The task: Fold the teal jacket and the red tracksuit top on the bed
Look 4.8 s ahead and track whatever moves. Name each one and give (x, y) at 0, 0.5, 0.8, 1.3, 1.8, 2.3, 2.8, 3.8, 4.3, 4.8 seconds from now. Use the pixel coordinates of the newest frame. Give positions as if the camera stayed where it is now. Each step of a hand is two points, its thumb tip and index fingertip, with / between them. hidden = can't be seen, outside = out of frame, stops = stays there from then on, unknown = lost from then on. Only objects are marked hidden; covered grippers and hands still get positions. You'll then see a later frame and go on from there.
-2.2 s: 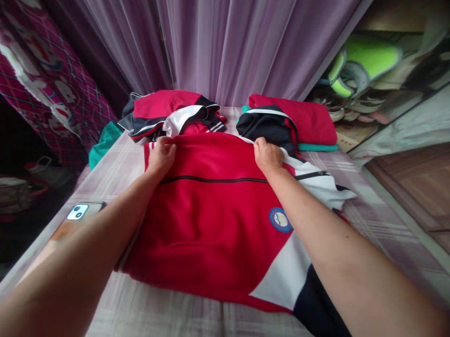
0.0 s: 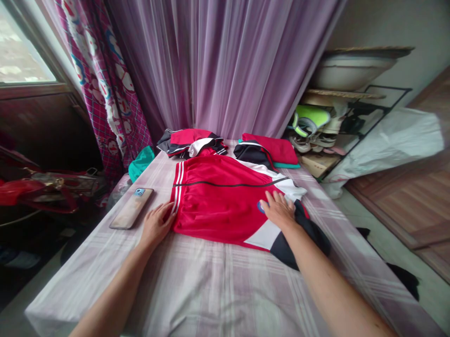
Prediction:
left hand: (174, 214)/(174, 205) (177, 215)/(178, 206) (179, 215)/(180, 205) (175, 214)/(178, 206) (202, 210)/(204, 202) (201, 217)/(201, 203) (206, 206)/(207, 198) (211, 214)/(210, 201) (208, 210)/(207, 197) (184, 204)/(187, 196)
right hand: (264, 201)/(268, 193) (267, 199)/(270, 190) (274, 200)/(281, 197) (261, 201)/(263, 193) (232, 234)/(234, 209) unknown

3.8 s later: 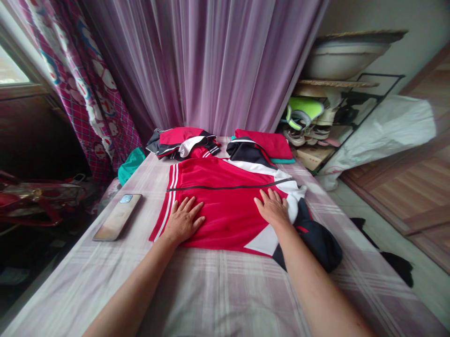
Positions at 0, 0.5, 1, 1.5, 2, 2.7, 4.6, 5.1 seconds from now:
red tracksuit top with white and navy panels: (229, 203) (229, 204) (230, 205) (230, 203) (229, 204) (229, 204) (220, 209) (220, 206)
left hand: (205, 217)/(203, 203) (202, 213)/(200, 199) (175, 208)/(179, 200) (166, 218)/(162, 211) (163, 217)/(163, 211) (167, 212)/(162, 210) (167, 177)/(161, 186) (168, 168)/(165, 173)
right hand: (257, 199)/(262, 190) (233, 223)/(234, 207) (236, 228)/(236, 210) (237, 227)/(237, 212) (238, 227)/(237, 214) (239, 227)/(237, 214) (269, 166)/(272, 161) (269, 164)/(270, 162)

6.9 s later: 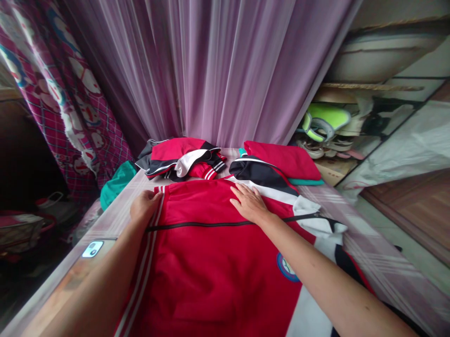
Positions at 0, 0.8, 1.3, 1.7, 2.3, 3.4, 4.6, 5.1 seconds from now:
red tracksuit top with white and navy panels: (226, 248) (234, 249) (240, 254) (241, 255) (241, 258) (241, 255) (240, 253) (236, 241)
left hand: (160, 191)/(155, 197) (193, 257)/(192, 236) (169, 284)/(171, 257) (170, 282)/(171, 256) (174, 282)/(175, 259) (174, 293)/(178, 260) (142, 270)/(130, 277) unknown
right hand: (231, 199)/(230, 188) (278, 261)/(276, 239) (279, 259)/(277, 241) (331, 269)/(323, 250) (381, 285)/(366, 273) (312, 261)/(313, 242) (317, 262)/(318, 244) (319, 263)/(318, 244)

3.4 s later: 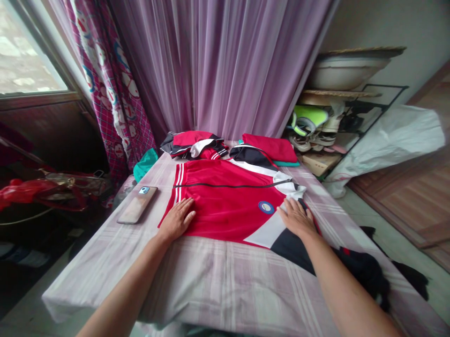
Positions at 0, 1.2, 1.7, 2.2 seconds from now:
left hand: (193, 211)/(194, 200) (173, 203)/(165, 208) unknown

